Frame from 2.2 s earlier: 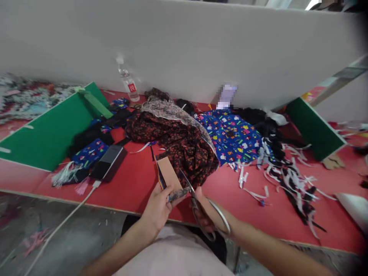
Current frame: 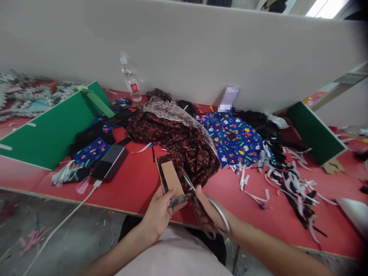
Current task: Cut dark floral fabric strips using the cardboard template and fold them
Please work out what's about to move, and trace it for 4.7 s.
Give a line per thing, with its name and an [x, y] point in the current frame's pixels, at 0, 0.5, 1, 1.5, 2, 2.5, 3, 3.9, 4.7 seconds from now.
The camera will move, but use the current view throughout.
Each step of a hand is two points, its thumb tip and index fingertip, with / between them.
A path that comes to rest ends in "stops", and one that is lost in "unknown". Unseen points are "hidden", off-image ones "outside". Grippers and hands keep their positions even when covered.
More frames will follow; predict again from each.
large metal scissors: [199, 199] [198, 198] [196, 196] [196, 197] [195, 194] [205, 203] [208, 194] [199, 191] [200, 204]
left hand: [177, 190]/[175, 182] [177, 191]/[175, 182] [177, 191]/[175, 182] [176, 191]/[175, 183] [176, 193]/[175, 183] [175, 192]/[174, 185] [179, 191]/[178, 183] [175, 176]/[176, 172] [165, 172]/[165, 166]
right hand: [198, 186]/[195, 206] [197, 184]/[198, 206] [195, 182]/[197, 204] [195, 183]/[197, 204] [194, 181]/[195, 201] [199, 195]/[198, 212] [197, 197]/[199, 190] [185, 195]/[190, 188] [202, 192]/[192, 213]

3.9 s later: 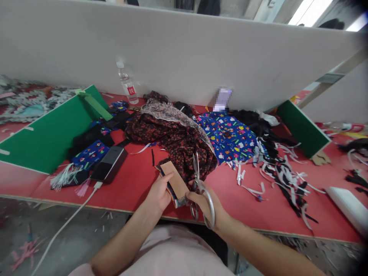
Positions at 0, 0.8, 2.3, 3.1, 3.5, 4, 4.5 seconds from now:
large metal scissors: [199, 186] [200, 198] [192, 193] [191, 193] stops
cardboard template with fabric stack: [174, 182] [165, 179] [165, 181] [166, 183] stops
dark floral fabric strip: [185, 180] [177, 178] [175, 179] [177, 181] stops
left hand: [174, 173]/[175, 170] [165, 170]/[165, 164] [165, 171]/[164, 164] [167, 174]/[166, 165] [169, 174]/[167, 165] stops
right hand: [185, 191]/[189, 185] [201, 186]/[193, 208] [191, 179]/[189, 200] [190, 180]/[188, 199] [189, 180]/[188, 198] [189, 178]/[185, 197] [188, 179]/[182, 197]

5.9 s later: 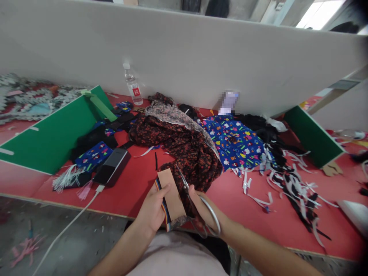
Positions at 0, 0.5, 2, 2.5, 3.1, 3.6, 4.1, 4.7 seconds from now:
large metal scissors: [192, 197] [192, 194] [191, 189] [190, 186] stops
right hand: [191, 184]/[186, 206] [191, 182]/[189, 204] [189, 177]/[179, 200] [188, 174]/[172, 191] [185, 174]/[181, 200] [186, 170]/[182, 197] [189, 172]/[180, 195] [188, 172]/[186, 196]

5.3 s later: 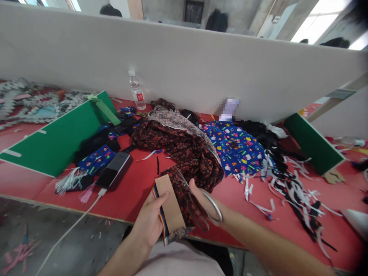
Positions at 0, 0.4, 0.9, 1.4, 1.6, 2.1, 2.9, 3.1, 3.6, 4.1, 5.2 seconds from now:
large metal scissors: [193, 192] [191, 191] [188, 188] [186, 186] [185, 183] [185, 180] [201, 199] [202, 200] [216, 186] [221, 165] [202, 165]
cardboard template with fabric stack: [170, 205] [169, 205] [168, 206] [168, 206] [168, 207] [168, 207] [180, 200] [182, 199] [183, 198] [187, 208] [189, 203]
dark floral fabric strip: [183, 200] [183, 200] [182, 199] [181, 199] [181, 200] [181, 201] [190, 191] [192, 190] [197, 192] [202, 199] [197, 192]
left hand: [173, 193]/[171, 182] [172, 193]/[169, 182] [171, 193]/[167, 181] [171, 195]/[168, 183] [171, 194]/[168, 183] [170, 194]/[167, 183] [179, 176]/[177, 169] [182, 175]/[182, 169] [191, 175]/[192, 169] [200, 188]/[201, 182] [193, 180]/[193, 174]
right hand: [192, 179]/[190, 203] [190, 177]/[189, 203] [187, 175]/[186, 199] [185, 172]/[186, 198] [184, 171]/[186, 197] [183, 168]/[182, 192] [187, 208]/[192, 204] [187, 208]/[192, 204] [206, 185]/[202, 181] [208, 172]/[207, 163] [193, 173]/[194, 165]

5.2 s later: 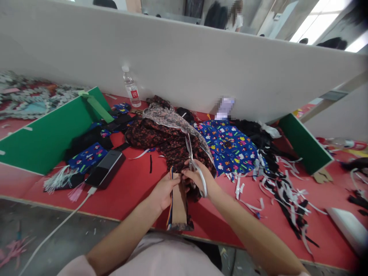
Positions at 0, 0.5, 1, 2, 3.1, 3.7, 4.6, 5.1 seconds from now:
large metal scissors: [193, 165] [191, 168] [202, 164] [202, 164] [222, 201] [222, 202] [216, 202] [215, 203]
cardboard template with fabric stack: [179, 202] [174, 204] [172, 209] [168, 205] [167, 203] [166, 205] [165, 206] [163, 208]
dark floral fabric strip: [187, 192] [183, 194] [184, 199] [179, 199] [180, 194] [180, 195] [177, 198] [176, 200]
left hand: [184, 179]/[184, 174] [185, 176]/[183, 176] [192, 184]/[192, 181] [195, 180]/[196, 181] [192, 178]/[192, 181] [191, 179]/[191, 183] [192, 180]/[191, 184] [189, 182]/[190, 186]
right hand: [184, 172]/[186, 164] [186, 178]/[182, 168] [192, 171]/[194, 165] [192, 170]/[194, 165] [218, 201]/[217, 210] [219, 203]/[224, 214] [212, 203]/[216, 212] [211, 207]/[216, 214]

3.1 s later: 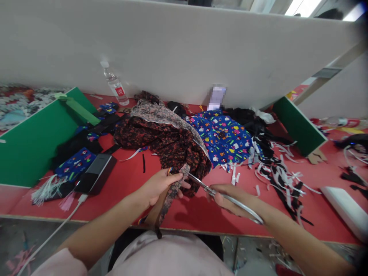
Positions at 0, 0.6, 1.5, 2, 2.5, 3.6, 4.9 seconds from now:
large metal scissors: [216, 195] [215, 196] [209, 196] stops
cardboard template with fabric stack: [160, 203] [159, 205] [157, 207] [156, 208] [155, 210] stops
dark floral fabric strip: [173, 192] [173, 193] [170, 196] [169, 199] [168, 201] [167, 203] [167, 205]
left hand: [185, 175]/[184, 178] [184, 176]/[184, 179] [184, 177]/[184, 180] [181, 179]/[183, 183] [182, 180]/[183, 184] stops
right hand: [211, 196]/[212, 204] [211, 198]/[219, 207] [205, 199]/[211, 206] [204, 202]/[211, 207] [200, 200]/[210, 206] [201, 202]/[201, 204] [204, 201]/[207, 206]

